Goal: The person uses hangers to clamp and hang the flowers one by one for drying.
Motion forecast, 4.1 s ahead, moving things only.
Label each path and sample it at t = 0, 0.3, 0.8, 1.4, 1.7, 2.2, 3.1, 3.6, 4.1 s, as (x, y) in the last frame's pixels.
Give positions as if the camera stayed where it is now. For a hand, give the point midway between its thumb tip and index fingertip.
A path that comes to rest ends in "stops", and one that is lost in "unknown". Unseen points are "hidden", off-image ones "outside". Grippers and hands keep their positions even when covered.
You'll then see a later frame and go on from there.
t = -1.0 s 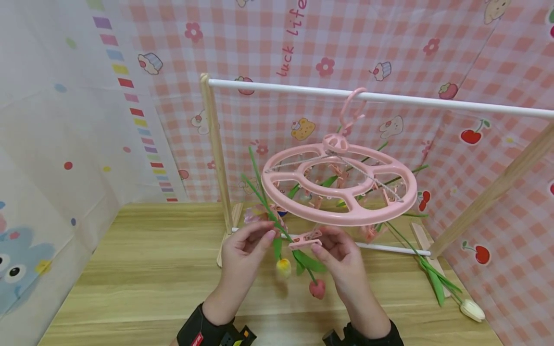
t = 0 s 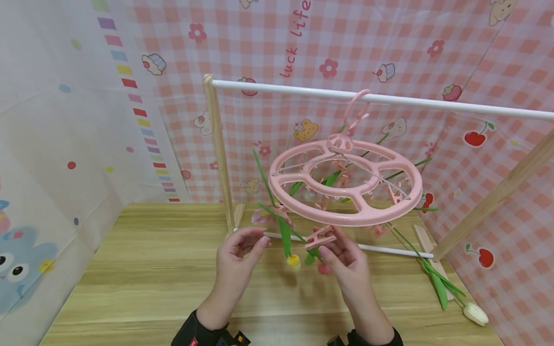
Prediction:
pink tulip: (305, 241) (312, 240) (321, 239) stops
white tulip: (432, 269) (432, 269) (432, 269) (432, 269) (432, 269) (432, 269) (432, 269) (423, 271) (423, 279)
left hand: (265, 233) (263, 232) (255, 230) (229, 217) (226, 205) (224, 200) (230, 195) stops
right hand: (322, 232) (332, 233) (354, 239) (395, 256) (410, 269) (418, 277) (421, 274) stops

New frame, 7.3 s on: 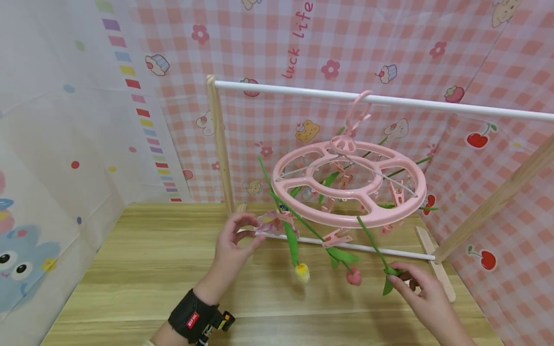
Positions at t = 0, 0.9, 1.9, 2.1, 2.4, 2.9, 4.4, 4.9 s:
white tulip: (389, 270) (327, 275) (305, 280) (307, 277) (310, 276) (310, 277) (290, 274) (291, 274)
left hand: (259, 224) (285, 249) (283, 247) (285, 245) (288, 248) (291, 251) (272, 245) (274, 247)
right hand: (381, 268) (327, 276) (310, 273) (308, 275) (308, 276) (308, 278) (389, 215) (390, 216)

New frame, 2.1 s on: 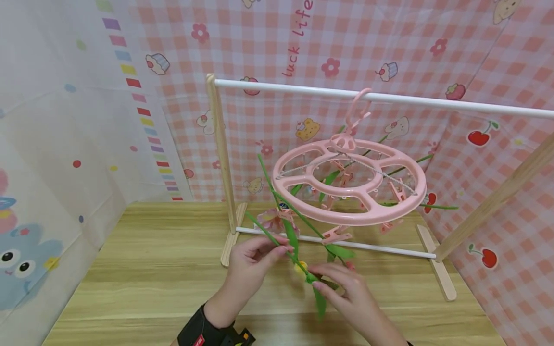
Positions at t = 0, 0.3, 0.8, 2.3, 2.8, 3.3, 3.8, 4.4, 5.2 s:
white tulip: (307, 275) (310, 274) (310, 275) (290, 271) (291, 272) (291, 272) (293, 276) (297, 274) (298, 263)
left hand: (284, 243) (288, 246) (291, 249) (272, 243) (274, 245) (274, 246) (277, 247) (282, 247) (282, 239)
right hand: (307, 273) (308, 274) (308, 276) (389, 213) (390, 215) (384, 219) (378, 227) (358, 234) (327, 235)

